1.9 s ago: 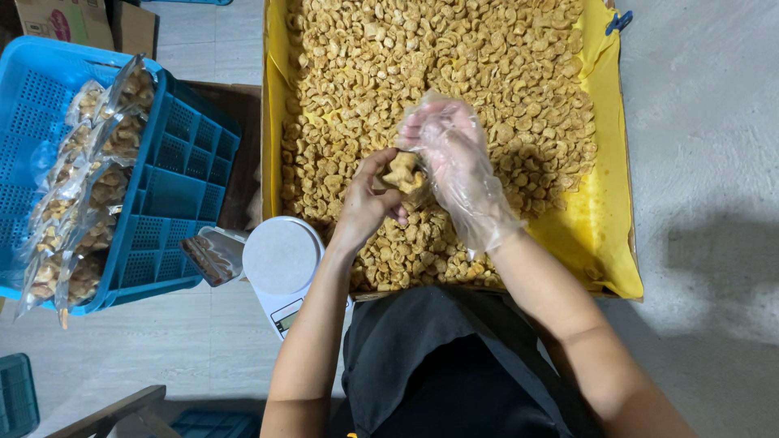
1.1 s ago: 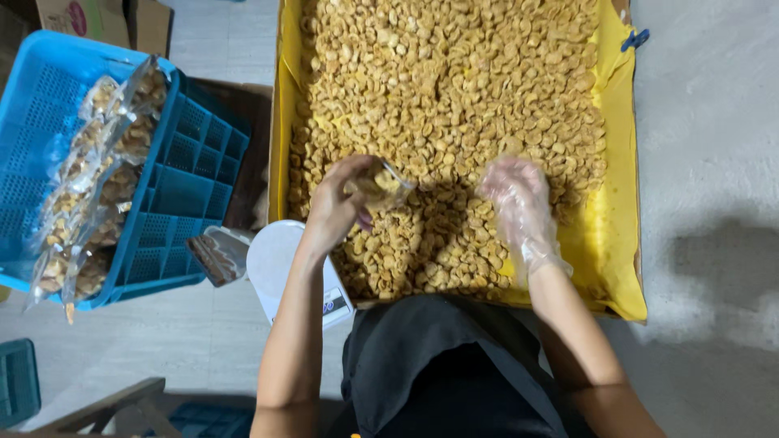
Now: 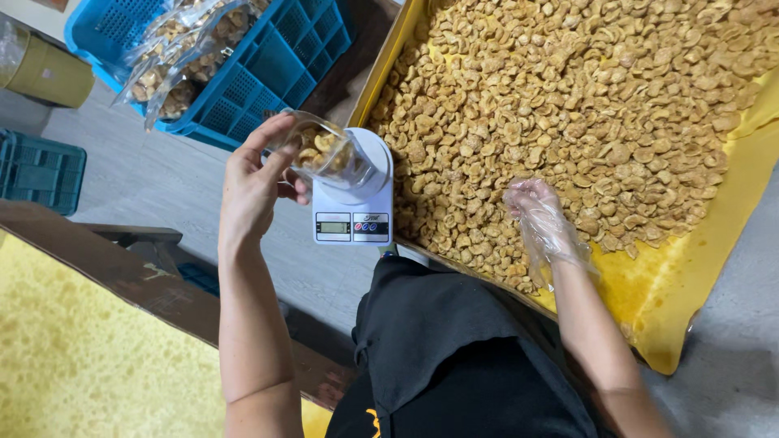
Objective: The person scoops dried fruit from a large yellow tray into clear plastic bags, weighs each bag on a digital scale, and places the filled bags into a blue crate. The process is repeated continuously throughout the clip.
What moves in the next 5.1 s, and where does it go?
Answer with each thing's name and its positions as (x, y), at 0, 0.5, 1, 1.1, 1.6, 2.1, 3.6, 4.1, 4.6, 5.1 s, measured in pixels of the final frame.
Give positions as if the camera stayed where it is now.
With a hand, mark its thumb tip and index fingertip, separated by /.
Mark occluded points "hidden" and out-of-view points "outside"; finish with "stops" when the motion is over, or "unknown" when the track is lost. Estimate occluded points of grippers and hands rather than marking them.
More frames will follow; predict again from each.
clear plastic pouch with silver back: (331, 156) (351, 176) (343, 139) (361, 117) (513, 54) (531, 1) (520, 119) (488, 145) (494, 157) (481, 158)
left hand: (290, 148)/(291, 121) (354, 123)/(326, 123) (327, 145)/(311, 137) (340, 102)/(323, 103) outside (514, 28)/outside (501, 116)/(533, 80) (475, 149)/(495, 113) (478, 164)/(498, 134) (465, 171)/(485, 140)
right hand: (513, 194)/(513, 188) (506, 196)/(506, 190) (498, 205)/(499, 197) (494, 199)/(489, 191) (555, 132)/(522, 116) (575, 113)/(556, 87) (557, 191)/(553, 184) (497, 200)/(502, 190) (528, 172)/(537, 154) (506, 178)/(505, 165)

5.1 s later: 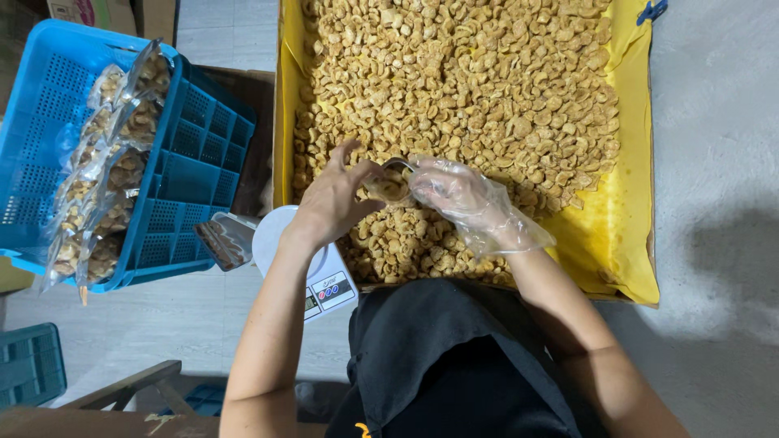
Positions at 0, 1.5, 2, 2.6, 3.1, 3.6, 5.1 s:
clear plastic pouch with silver back: (391, 185) (409, 130) (403, 134) (392, 154) (413, 267) (396, 265) (389, 271)
left hand: (380, 204)/(384, 170) (387, 92)/(388, 93) (364, 106)/(378, 98) (378, 134)/(365, 124) (391, 212)/(385, 210) (396, 205)/(394, 176) (345, 225)/(352, 203)
right hand: (421, 193)/(415, 182) (461, 161)/(446, 137) (447, 169)/(430, 151) (441, 199)/(411, 182) (415, 216)/(403, 196) (432, 194)/(418, 190) (380, 193)/(366, 186)

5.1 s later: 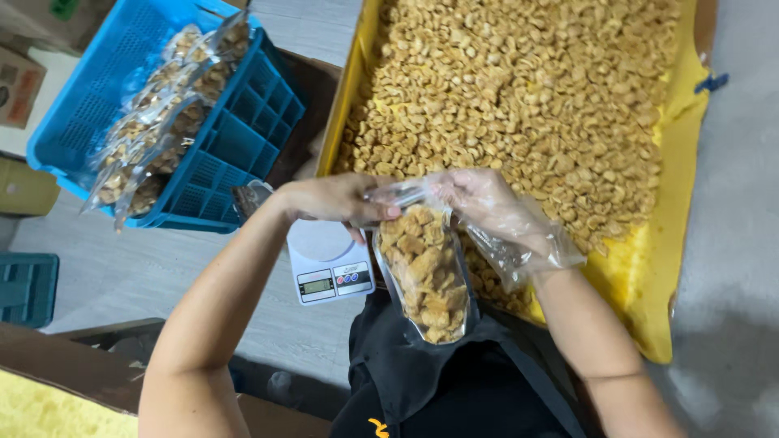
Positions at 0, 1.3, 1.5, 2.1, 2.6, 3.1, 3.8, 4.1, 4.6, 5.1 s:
clear plastic pouch with silver back: (422, 264) (121, 164) (98, 170) stops
clear plastic pouch with silver back: hidden hidden hidden (257, 202) (275, 154) (489, 158) (469, 180) (450, 151) (464, 164) (452, 174)
left hand: (393, 211)/(399, 195) (109, 139)/(95, 125) (164, 184)/(176, 192) (247, 201)/(247, 206) (343, 183)/(337, 186) (453, 193)/(464, 185) (434, 196)/(442, 157) (433, 200)/(417, 147) (386, 153)/(387, 146) (411, 147)/(407, 152)
right hand: (432, 189)/(417, 181) (364, 181)/(359, 176) (360, 179)/(356, 175) (385, 185)/(380, 180) (407, 189)/(399, 179) (474, 197)/(471, 194) (475, 169)/(466, 176) (457, 183)/(458, 158) (516, 183)/(525, 180) (500, 195)/(486, 204)

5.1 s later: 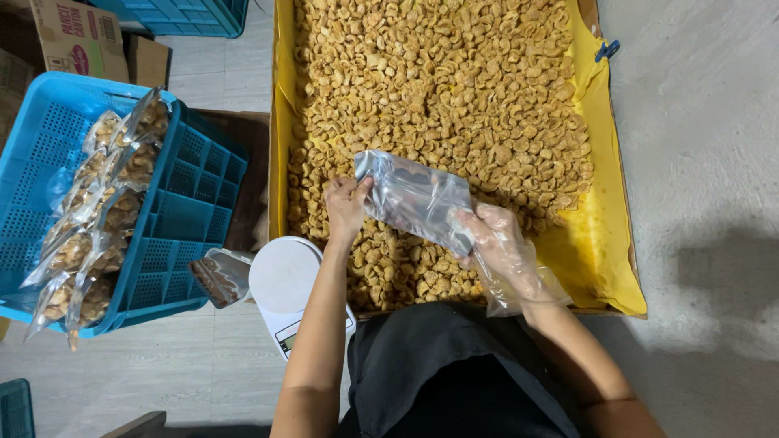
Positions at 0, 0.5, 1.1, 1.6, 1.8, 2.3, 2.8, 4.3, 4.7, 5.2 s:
clear plastic pouch with silver back: (414, 201) (429, 197) (430, 197) (386, 198) (379, 196) (391, 192) (408, 197) (454, 212) (399, 221) (428, 221)
left hand: (368, 182)/(366, 188) (354, 188)/(367, 197) (409, 207)/(426, 195) (360, 219)/(367, 181) (353, 219)/(358, 179) (359, 213)/(368, 175) (386, 217)/(396, 181) (429, 217)/(447, 184) (385, 233)/(392, 197) (416, 239)/(423, 200)
right hand: (463, 214)/(453, 224) (486, 199)/(488, 200) (440, 205)/(435, 192) (517, 159)/(564, 133) (473, 190)/(500, 156) (457, 220)/(464, 186) (480, 180)/(480, 161) (572, 194)/(572, 189) (498, 224)/(511, 220) (508, 205)/(502, 183)

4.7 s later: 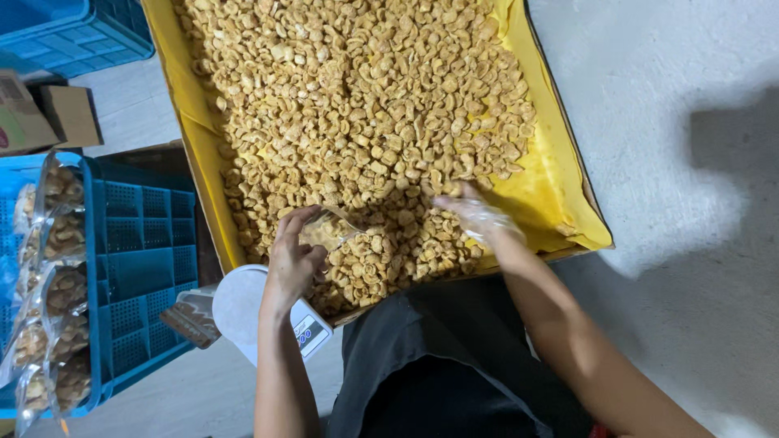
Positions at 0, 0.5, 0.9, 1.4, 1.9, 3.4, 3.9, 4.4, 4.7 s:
clear plastic pouch with silver back: (330, 231) (357, 224) (391, 196) (386, 192) (302, 209) (368, 209) (349, 198) (355, 217) (353, 216)
left hand: (318, 249)/(316, 209) (350, 247)/(348, 202) (397, 210)/(376, 170) (366, 208)/(369, 174) (298, 238)/(293, 189) (361, 212)/(357, 175) (335, 225)/(337, 176) (338, 247)/(339, 202) (346, 242)/(340, 199)
right hand: (444, 196)/(459, 186) (440, 180)/(431, 157) (410, 141)/(399, 117) (438, 115)/(430, 94) (459, 238)/(463, 236) (444, 123)/(443, 109) (535, 149)/(547, 151) (434, 160)/(448, 141) (432, 167)/(419, 144)

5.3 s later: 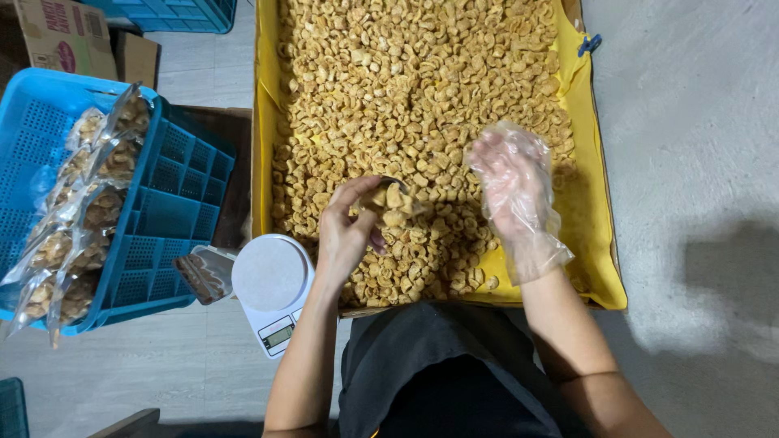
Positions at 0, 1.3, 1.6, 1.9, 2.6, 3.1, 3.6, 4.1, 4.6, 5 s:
clear plastic pouch with silver back: (392, 203) (337, 222) (308, 231) (235, 253) (198, 287) (216, 278) (265, 176) (342, 159) (343, 175) (332, 190)
left hand: (368, 212)/(377, 181) (316, 233)/(316, 195) (292, 241)/(290, 205) (214, 276)/(205, 238) (139, 306)/(103, 312) (217, 306)/(206, 305) (203, 160)/(198, 162) (312, 140)/(310, 142) (300, 158)/(308, 152) (293, 180)/(292, 175)
right hand: (508, 144)/(498, 126) (490, 186)/(487, 177) (472, 185)/(470, 177) (437, 191)/(438, 184) (418, 190)/(415, 185) (418, 190)/(418, 188) (363, 208)/(346, 195) (391, 208)/(371, 190) (395, 218)/(381, 207) (392, 225)/(380, 213)

